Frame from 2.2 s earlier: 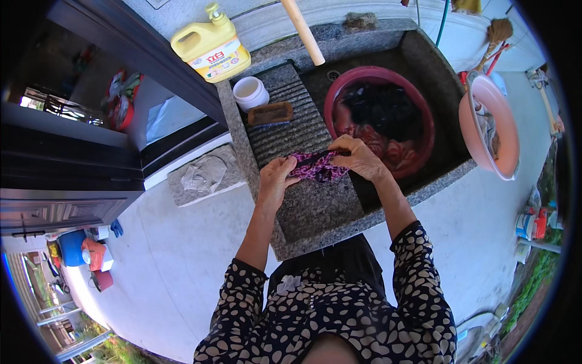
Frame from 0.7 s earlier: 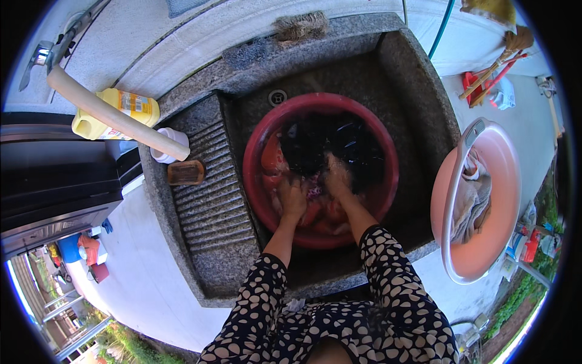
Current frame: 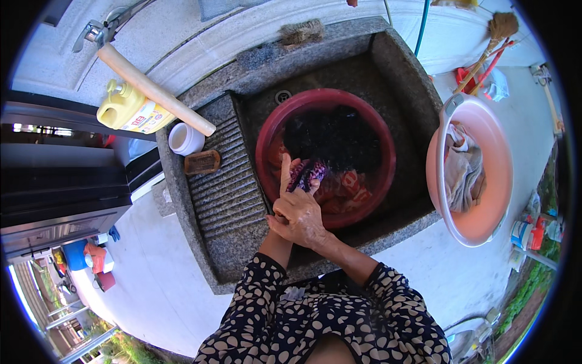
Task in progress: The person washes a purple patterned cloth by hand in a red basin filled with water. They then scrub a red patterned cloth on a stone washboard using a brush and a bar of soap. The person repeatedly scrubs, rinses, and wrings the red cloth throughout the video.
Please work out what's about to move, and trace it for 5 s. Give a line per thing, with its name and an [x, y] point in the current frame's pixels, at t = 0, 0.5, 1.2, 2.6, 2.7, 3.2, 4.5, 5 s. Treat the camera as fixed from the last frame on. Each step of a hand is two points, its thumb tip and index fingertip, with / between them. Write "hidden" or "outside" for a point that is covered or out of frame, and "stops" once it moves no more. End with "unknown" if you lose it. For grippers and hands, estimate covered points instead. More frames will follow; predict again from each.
purple patterned cloth: [306, 176] [299, 170] [320, 166] [290, 180] [289, 177] [306, 182] hidden [287, 189]
left hand: [287, 166]/[295, 159] [273, 174]/[289, 169] [292, 160]/[291, 154] [278, 186]/[288, 181] [284, 181]/[294, 175] [296, 168]/[305, 168] [285, 174]/[297, 175] [272, 188]/[286, 190]
right hand: [272, 216]/[282, 214] [264, 192]/[280, 196] [339, 146]/[345, 142] [276, 189]/[287, 195] [282, 179]/[292, 187] [305, 160]/[316, 169] [279, 174]/[289, 179] [271, 190]/[281, 195]

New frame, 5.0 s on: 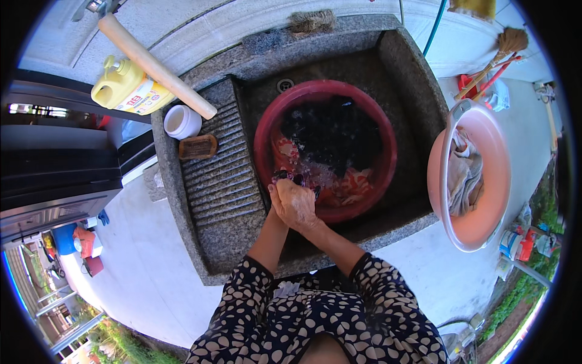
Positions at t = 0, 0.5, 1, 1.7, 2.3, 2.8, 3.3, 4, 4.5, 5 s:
purple patterned cloth: [293, 178] [314, 149] [303, 161] [309, 182] [322, 166] [329, 161] [326, 171] [328, 168] [322, 160] [310, 163]
left hand: [277, 176]/[292, 180] [308, 168]/[299, 159] [290, 155]/[301, 151] [291, 156]/[309, 153] [306, 174]/[295, 155] [301, 165]/[298, 158] [294, 175]/[286, 162] [304, 177]/[308, 169] [304, 151]/[296, 148] [293, 151]/[318, 149]
right hand: [277, 178]/[286, 184] [333, 163]/[330, 151] [287, 188]/[294, 179] [311, 156]/[320, 159] [344, 169]/[339, 158] [362, 155]/[359, 148] [364, 167]/[359, 158] [350, 169]/[348, 162] [339, 160]/[337, 152] [277, 184]/[289, 183]

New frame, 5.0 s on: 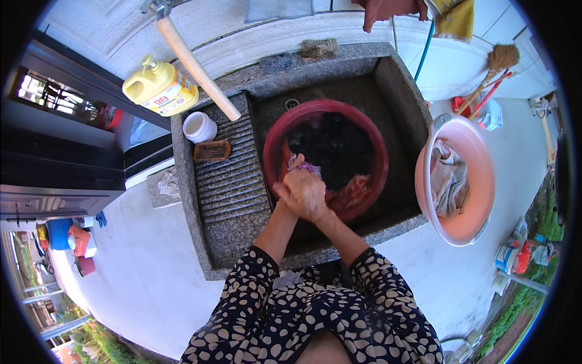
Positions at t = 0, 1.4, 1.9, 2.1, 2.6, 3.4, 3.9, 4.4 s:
purple patterned cloth: [308, 169] [304, 181] [311, 193] [314, 197] [312, 190] [318, 174] [324, 184] [332, 186]
left hand: [294, 160]/[315, 159] [290, 164]/[309, 160] [289, 179]/[299, 176] [296, 173]/[311, 170] [306, 185]/[297, 176] [305, 165]/[319, 160] [327, 182]/[328, 169] [342, 201]/[336, 187]
right hand: [281, 185]/[291, 185] [289, 198]/[288, 189] [283, 179]/[290, 182] [303, 164]/[309, 169] [331, 181]/[327, 172] [319, 155]/[323, 150] [317, 166]/[311, 162] [313, 160]/[311, 162]

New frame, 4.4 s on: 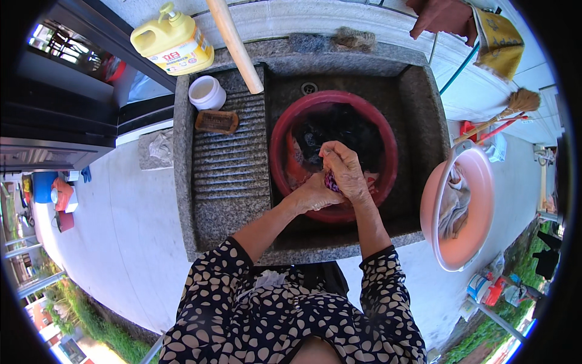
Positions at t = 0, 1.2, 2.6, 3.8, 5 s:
purple patterned cloth: [332, 181] [331, 194] [389, 207] [454, 202] [454, 202]
red patterned cloth: [298, 170] [298, 170] [298, 170] [317, 187] [320, 174]
left hand: [346, 201]/[341, 185] [343, 221]/[340, 213] [339, 177]/[349, 186] [308, 202]/[308, 189] [299, 171]/[292, 166]
right hand: [325, 152]/[321, 155] [325, 164]/[314, 161] [414, 219]/[423, 201] [325, 167]/[323, 154] [339, 174]/[328, 168]

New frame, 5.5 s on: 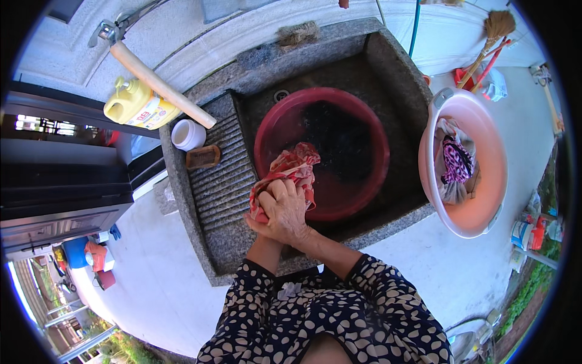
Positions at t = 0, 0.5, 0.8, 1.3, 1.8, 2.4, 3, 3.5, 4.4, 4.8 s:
red patterned cloth: [289, 175] [305, 178] [302, 159] [301, 188] [292, 193] [314, 179] [333, 154] [328, 152] [299, 166] [310, 173]
left hand: [264, 186]/[284, 178] [290, 171]/[295, 164] [294, 177]/[293, 171] [273, 175]/[293, 173] [290, 184]/[299, 180] [312, 187]/[294, 175] [311, 184]/[298, 177] [299, 190]/[287, 181] [242, 224]/[247, 211] [267, 241]/[264, 231]
right hand: [252, 213]/[261, 203] [314, 157]/[320, 152] [316, 177]/[306, 164] [284, 215]/[287, 205] [285, 171]/[294, 171] [315, 167]/[311, 161] [339, 117]/[340, 119] [331, 101]/[329, 110] [343, 93]/[344, 99] [308, 68]/[311, 83]

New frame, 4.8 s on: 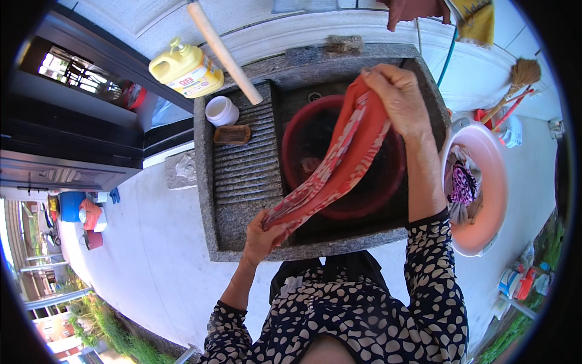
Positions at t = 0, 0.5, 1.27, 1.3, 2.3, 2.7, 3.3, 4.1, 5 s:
red patterned cloth: [341, 164] [273, 188] [270, 187] [271, 188] [263, 186] [267, 187] [269, 183] [268, 187] [270, 188]
left hand: [282, 222]/[280, 214] [241, 230]/[240, 227] [246, 236]/[246, 226] [247, 234]/[247, 224] [253, 231]/[248, 227] [256, 227]/[251, 219] [255, 233]/[250, 231] [255, 232]/[250, 229] [260, 236]/[253, 237]
right hand: [362, 72]/[360, 85] [240, 127]/[247, 132] [258, 158]/[259, 148] [264, 159]/[264, 149] [233, 127]/[235, 119] [225, 126]/[225, 123] [256, 203]/[254, 201] [261, 177]/[260, 164] [241, 205]/[243, 180]

